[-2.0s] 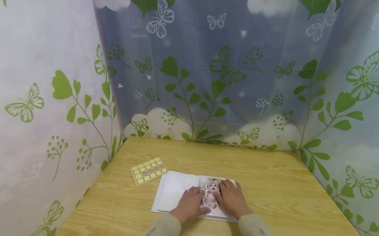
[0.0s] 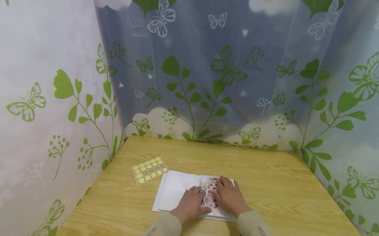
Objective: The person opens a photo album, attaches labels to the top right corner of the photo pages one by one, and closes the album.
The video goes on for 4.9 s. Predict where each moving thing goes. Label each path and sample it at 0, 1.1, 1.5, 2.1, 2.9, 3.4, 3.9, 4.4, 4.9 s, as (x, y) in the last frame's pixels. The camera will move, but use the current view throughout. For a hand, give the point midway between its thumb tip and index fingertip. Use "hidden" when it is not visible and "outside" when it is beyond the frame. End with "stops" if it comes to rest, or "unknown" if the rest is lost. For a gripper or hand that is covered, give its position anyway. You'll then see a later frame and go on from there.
left hand: (207, 197) (207, 196) (207, 197) (208, 198) (215, 202) stops
right hand: (213, 182) (216, 185) (218, 184) (225, 184) (230, 189) (229, 190) stops

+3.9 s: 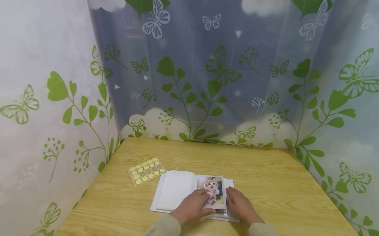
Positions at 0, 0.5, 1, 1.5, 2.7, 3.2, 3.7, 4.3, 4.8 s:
left hand: (212, 199) (212, 199) (211, 200) (209, 199) (196, 188) (180, 181) (169, 188) (165, 193) (163, 197)

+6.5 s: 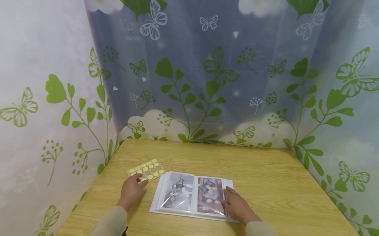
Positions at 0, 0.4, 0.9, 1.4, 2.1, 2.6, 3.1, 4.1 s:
sheet of round gold labels: (146, 172) (148, 171) (149, 171) (149, 172) (153, 165) (165, 161) (181, 163) (203, 177)
left hand: (147, 175) (142, 169) (144, 171) (145, 173) (148, 166) (159, 163) (174, 165) (194, 176)

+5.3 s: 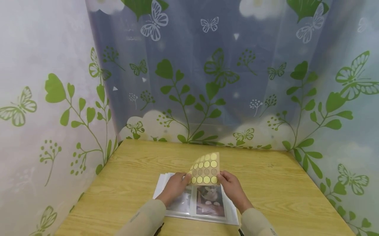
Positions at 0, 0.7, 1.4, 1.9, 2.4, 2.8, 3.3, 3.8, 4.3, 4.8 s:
sheet of round gold labels: (205, 170) (206, 174) (204, 177) (201, 177) (201, 180) stops
round gold label: hidden hidden hidden hidden hidden hidden hidden (202, 185) (206, 183) (210, 181)
left hand: (190, 172) (192, 173) (194, 177) (197, 180) (199, 181) (200, 181) (198, 181) (198, 181) (196, 182) (193, 180)
right hand: (216, 173) (221, 180) (219, 173) (201, 179) (200, 181) (201, 181) (201, 181) (202, 181) (206, 179) (210, 177)

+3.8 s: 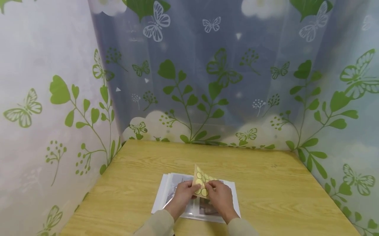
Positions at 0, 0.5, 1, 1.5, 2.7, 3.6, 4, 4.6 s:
sheet of round gold labels: (202, 181) (204, 181) (204, 182) (191, 175) (148, 173) (144, 176) stops
round gold label: (205, 186) (209, 183) (212, 181) (214, 183) stops
left hand: (201, 181) (199, 182) (196, 181) (183, 173) (137, 170) (167, 170) (183, 184) (186, 192)
right hand: (205, 181) (208, 179) (213, 177) (215, 179) stops

